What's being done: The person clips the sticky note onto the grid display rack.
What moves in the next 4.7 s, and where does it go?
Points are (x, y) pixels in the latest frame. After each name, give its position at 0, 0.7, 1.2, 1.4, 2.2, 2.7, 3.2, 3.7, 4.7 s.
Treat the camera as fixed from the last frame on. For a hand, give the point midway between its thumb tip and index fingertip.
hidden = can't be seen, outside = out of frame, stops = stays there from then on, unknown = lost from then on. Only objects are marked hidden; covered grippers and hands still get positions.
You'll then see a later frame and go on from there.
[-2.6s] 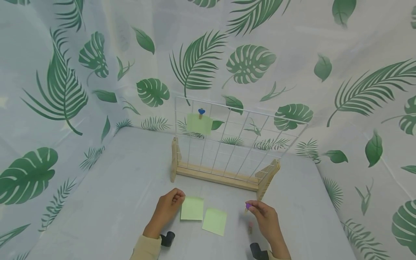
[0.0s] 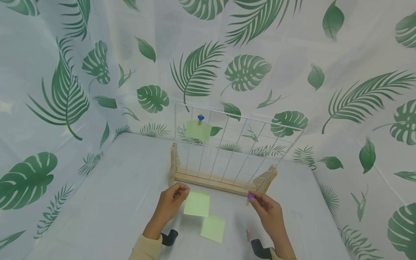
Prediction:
light green sticky note: (197, 204) (198, 202) (201, 199) (202, 197) (207, 194) (210, 193) (212, 191) (215, 190) (217, 184)
purple heart clothespin: (250, 198) (249, 196) (250, 192) (250, 191) (250, 188) (250, 186) (248, 183) (246, 179) (247, 173)
left hand: (196, 190) (198, 187) (201, 185) (202, 182) (207, 180) (210, 178) (212, 177) (214, 175) (217, 169)
right hand: (255, 195) (255, 193) (256, 190) (256, 189) (256, 186) (256, 183) (254, 180) (251, 176) (253, 171)

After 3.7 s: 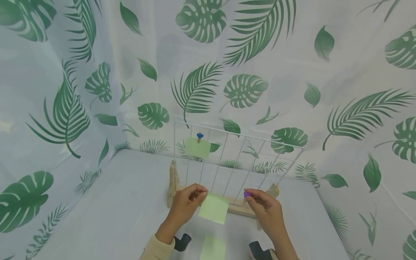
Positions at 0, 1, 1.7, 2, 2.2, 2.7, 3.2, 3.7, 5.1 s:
light green sticky note: (214, 209) (217, 202) (216, 197) (216, 194) (217, 192) (218, 188) (219, 187) (220, 185) (222, 176)
purple heart clothespin: (246, 196) (247, 190) (246, 189) (249, 186) (250, 184) (251, 182) (250, 180) (250, 177) (250, 171)
left hand: (214, 192) (216, 186) (217, 181) (217, 179) (217, 177) (218, 173) (218, 172) (220, 169) (221, 161)
right hand: (252, 194) (254, 188) (253, 189) (256, 185) (257, 183) (258, 182) (258, 181) (258, 178) (258, 171)

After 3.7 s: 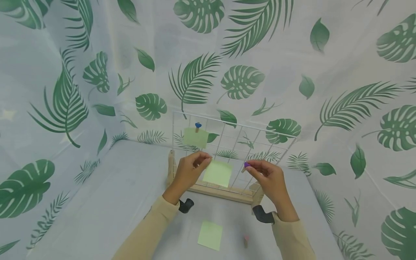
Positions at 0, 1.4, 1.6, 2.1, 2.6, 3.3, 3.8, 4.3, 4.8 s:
light green sticky note: (218, 173) (220, 165) (220, 165) (221, 162) (222, 158) (222, 154) (224, 152) stops
purple heart clothespin: (246, 166) (246, 160) (246, 159) (245, 158) (245, 156) (244, 152) (243, 149) (242, 146) (240, 143)
left hand: (218, 159) (219, 151) (219, 150) (220, 147) (221, 144) (221, 140) (223, 139) stops
right hand: (254, 167) (254, 160) (253, 159) (253, 158) (253, 155) (252, 152) (251, 148) (250, 145) (250, 143)

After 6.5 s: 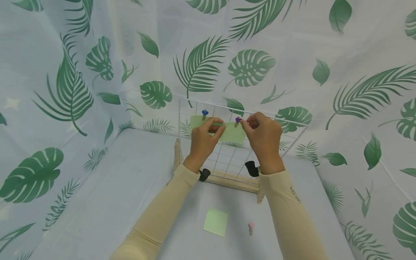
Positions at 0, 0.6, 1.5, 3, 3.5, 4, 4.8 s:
left hand: (231, 125) (228, 134) (227, 152) (224, 172) (223, 176) (223, 180) (222, 188)
right hand: (252, 121) (251, 129) (256, 153) (261, 177) (262, 182) (263, 185) (264, 193)

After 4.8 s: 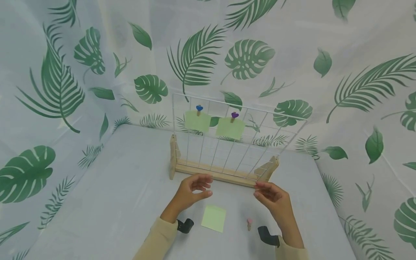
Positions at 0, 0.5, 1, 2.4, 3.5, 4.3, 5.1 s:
left hand: (219, 185) (218, 189) (218, 192) (215, 199) (215, 203) stops
right hand: (262, 189) (262, 192) (262, 196) (259, 207) (256, 214) (256, 219) (256, 219)

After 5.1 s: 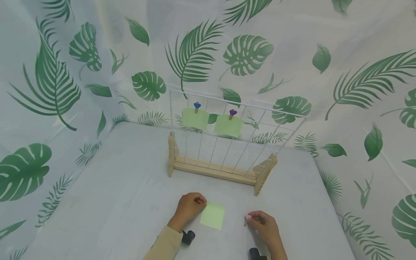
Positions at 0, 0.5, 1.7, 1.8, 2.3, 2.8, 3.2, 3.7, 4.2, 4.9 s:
light green sticky note: (213, 216) (213, 216) (214, 210) (214, 210) (215, 210) (216, 210) (216, 209) (217, 208) (217, 209) (219, 206)
pink heart clothespin: (247, 219) (248, 218) (255, 211) (256, 211) (257, 209) (257, 209) (258, 208) (257, 206) stops
left hand: (212, 203) (213, 203) (214, 197) (214, 198) (215, 197) (216, 197) (217, 197) (217, 195) stops
right hand: (254, 216) (254, 213) (261, 207) (261, 207) (263, 204) (265, 205) (264, 203) stops

